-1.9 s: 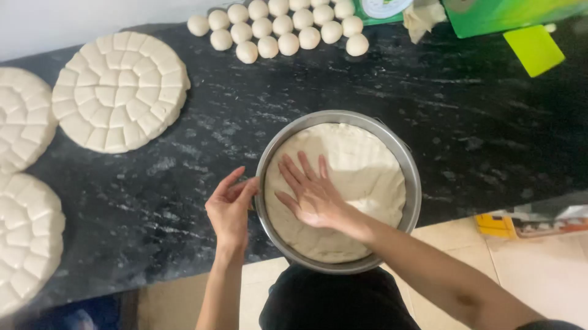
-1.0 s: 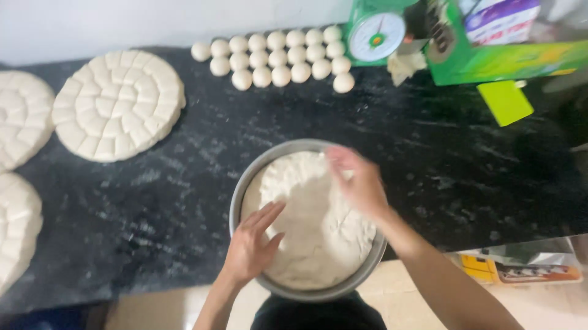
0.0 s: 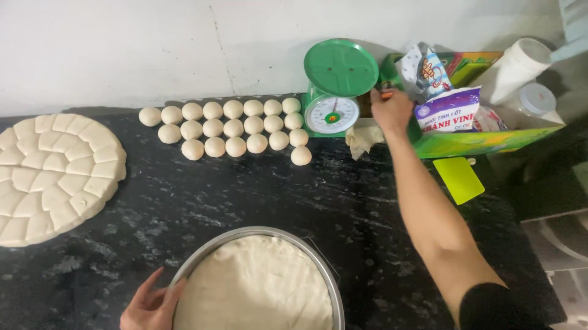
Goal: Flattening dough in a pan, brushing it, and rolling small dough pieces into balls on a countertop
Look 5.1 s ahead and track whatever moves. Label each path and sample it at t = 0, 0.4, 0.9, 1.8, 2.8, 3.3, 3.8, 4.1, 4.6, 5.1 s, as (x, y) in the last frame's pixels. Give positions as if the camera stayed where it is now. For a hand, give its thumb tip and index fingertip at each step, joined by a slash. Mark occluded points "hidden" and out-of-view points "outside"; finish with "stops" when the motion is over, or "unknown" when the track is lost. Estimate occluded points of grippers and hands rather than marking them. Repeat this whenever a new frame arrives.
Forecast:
round metal pan: (254, 301) (254, 301) (254, 301) (262, 313) (260, 320) (337, 308) (356, 306) outside outside outside
large round dough slab: (253, 298) (253, 298) (253, 298) (259, 319) (255, 326) (335, 311) (358, 308) outside outside outside
orange-handled pastry brush: (386, 94) (388, 112) (378, 116) (167, 309) (232, 271) (383, 113) (389, 129) (389, 129) hidden hidden
left hand: (183, 279)/(165, 272) (179, 279)/(163, 271) (178, 281)/(161, 269) (165, 285)/(171, 278) (166, 283)/(181, 285) (232, 285)/(248, 281) outside outside outside (586, 309)/(567, 302)
right hand: (373, 90)/(377, 96) (391, 107)/(385, 116) (381, 119)/(375, 111) (186, 301)/(183, 295) (247, 251)/(248, 249) (390, 105)/(386, 105) (416, 261)/(411, 251) outside/(482, 319) outside outside

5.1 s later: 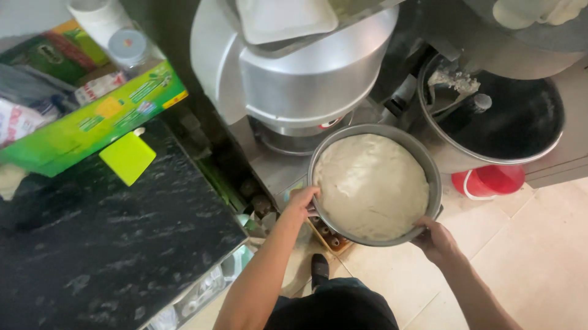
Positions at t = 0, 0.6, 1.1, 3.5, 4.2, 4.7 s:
round metal pan: (374, 185) (317, 127) (308, 137) stops
large round dough slab: (371, 187) (321, 133) hidden hidden hidden hidden
left hand: (319, 196)/(316, 195) (240, 167)/(229, 158) (196, 202)/(179, 196) (251, 327)/outside (281, 255)/(298, 256) (227, 223)/(231, 218)
right hand: (414, 222)/(416, 224) (360, 109)/(344, 128) (335, 171)/(339, 164) (358, 174)/(347, 171) (349, 124)/(338, 136) (346, 117)/(332, 129)

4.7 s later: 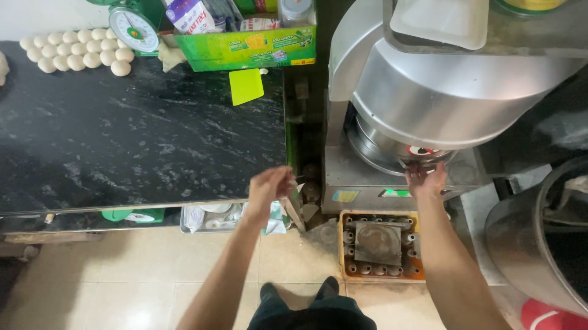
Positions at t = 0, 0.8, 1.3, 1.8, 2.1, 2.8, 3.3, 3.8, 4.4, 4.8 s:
round metal pan: (395, 158) (398, 158) (422, 227) (363, 223) (178, 189) (4, 147) (5, 138) outside (272, 215) (401, 235)
large round dough slab: hidden hidden (415, 232) (390, 224) (262, 172) (159, 179) (100, 184) (121, 146) stops
left hand: (284, 170)/(289, 170) (352, 172)/(353, 175) (371, 186)/(375, 198) (299, 195)/(306, 195) (150, 198)/(172, 189) (70, 163)/(76, 156) (85, 185)/(93, 173) (76, 209)/(100, 201) (255, 234)/(268, 228) (347, 216)/(339, 210)
right hand: (443, 159)/(422, 163) (446, 161)/(426, 167) (438, 297)/(441, 298) (450, 270)/(454, 241) (286, 151)/(285, 139) (50, 194)/(43, 185) (62, 188)/(62, 181) (84, 127)/(92, 117) (389, 292)/(394, 293) (442, 310)/(442, 309)

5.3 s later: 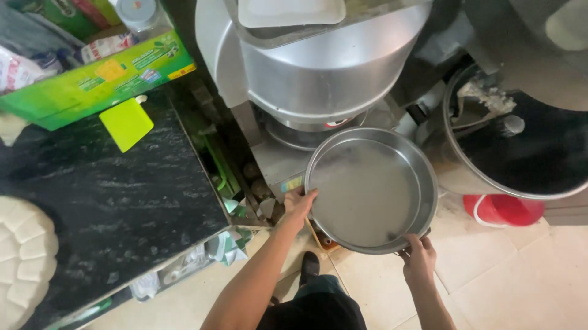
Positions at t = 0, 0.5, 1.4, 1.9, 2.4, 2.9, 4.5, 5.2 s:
round metal pan: (371, 190) (354, 158) hidden hidden hidden hidden hidden hidden
left hand: (316, 190)/(317, 191) (295, 172)/(293, 173) outside outside outside outside outside unknown
right hand: (405, 234)/(412, 239) (383, 193)/(387, 193) (143, 176)/(146, 170) outside outside outside outside outside

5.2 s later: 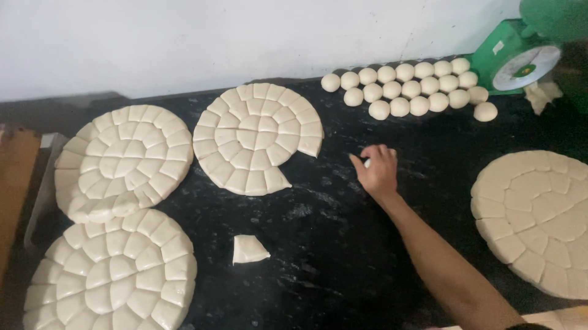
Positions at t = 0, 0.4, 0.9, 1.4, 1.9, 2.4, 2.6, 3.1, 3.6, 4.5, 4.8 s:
small dough piece: (369, 163) (371, 169) (360, 161) (351, 163) (363, 157) (316, 83) stops
small dough piece: (310, 146) (310, 146) (310, 146) (310, 146) (310, 146) (310, 146) (310, 146) (309, 145) (345, 182) (364, 167) (370, 205)
right hand: (349, 164)/(362, 162) (350, 167)/(364, 167) (341, 162)/(353, 161) (337, 159)/(345, 160) (348, 157)/(359, 146) (312, 92)/(315, 64) (307, 88)/(309, 55) (308, 139)/(319, 153) (337, 174)/(356, 155) (345, 162)/(357, 164) (355, 197)/(360, 197)

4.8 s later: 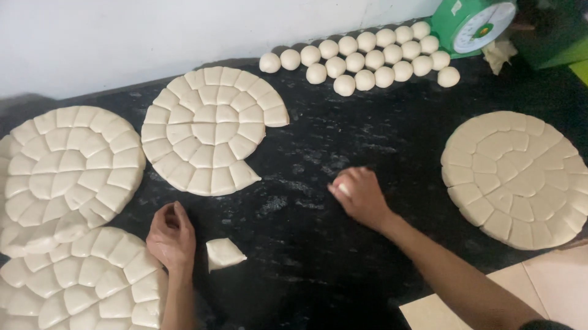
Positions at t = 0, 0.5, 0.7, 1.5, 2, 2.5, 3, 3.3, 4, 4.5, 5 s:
small dough piece: (223, 254) (223, 254) (223, 254) (223, 254) (223, 254) (223, 254) (223, 254) (223, 254) (213, 258) (355, 189) (354, 183)
small dough piece: (345, 189) (347, 164) (318, 157) (347, 141) (338, 142) (341, 147) (325, 101) (321, 89) stops
right hand: (329, 182)/(334, 182) (332, 158)/(341, 158) (303, 156)/(316, 155) (328, 142)/(338, 140) (322, 141)/(332, 141) (329, 144)/(338, 142) (323, 111)/(332, 89) (318, 95)/(325, 82) (217, 270)/(207, 263) (343, 180)/(352, 176) (336, 180)/(344, 178)

